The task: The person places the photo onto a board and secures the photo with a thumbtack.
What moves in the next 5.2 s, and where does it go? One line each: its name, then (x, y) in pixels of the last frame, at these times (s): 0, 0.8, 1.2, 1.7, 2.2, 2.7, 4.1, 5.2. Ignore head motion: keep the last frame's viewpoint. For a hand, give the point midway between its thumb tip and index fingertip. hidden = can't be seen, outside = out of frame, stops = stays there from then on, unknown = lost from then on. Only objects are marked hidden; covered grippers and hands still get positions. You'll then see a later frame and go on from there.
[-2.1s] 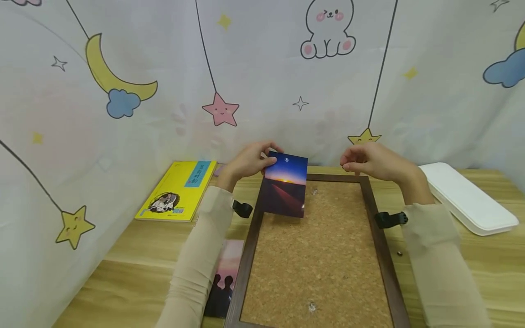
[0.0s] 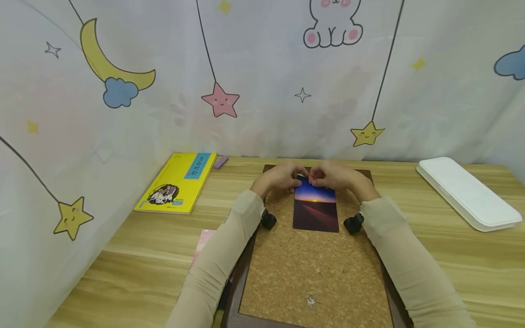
pink photo of four silhouettes: (203, 244) (203, 244) (203, 244) (203, 244) (203, 244) (203, 244) (203, 244) (210, 268)
left hand: (300, 180) (301, 184) (298, 185) (297, 185) (287, 186) (275, 194) (228, 230) (211, 232)
right hand: (306, 183) (311, 180) (314, 183) (325, 189) (337, 195) (349, 203) (394, 248) (397, 244)

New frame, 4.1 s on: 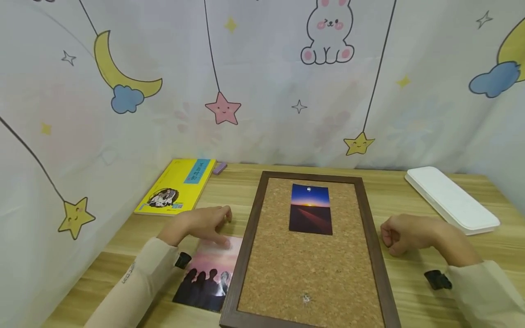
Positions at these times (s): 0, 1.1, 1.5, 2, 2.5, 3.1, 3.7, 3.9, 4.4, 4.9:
pink photo of four silhouettes: (210, 273) (209, 266) (199, 265) (206, 252) (236, 248) (266, 251) (296, 264) (301, 266) (305, 271) (306, 273)
left hand: (227, 232) (211, 233) (209, 229) (214, 217) (241, 213) (266, 217) (289, 226) (293, 228) (292, 233) (294, 233)
right hand: (383, 250) (386, 246) (388, 240) (380, 227) (363, 217) (340, 207) (320, 216) (314, 221) (305, 233) (302, 238)

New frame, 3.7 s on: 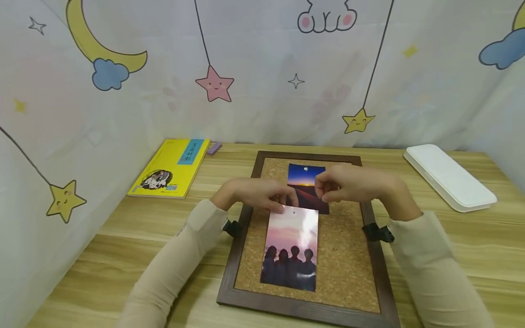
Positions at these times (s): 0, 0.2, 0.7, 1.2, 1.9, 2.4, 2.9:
pink photo of four silhouettes: (291, 248) (296, 250) (300, 254) stops
right hand: (317, 199) (311, 204) (301, 216) (298, 220) (295, 222) (296, 219) (303, 218)

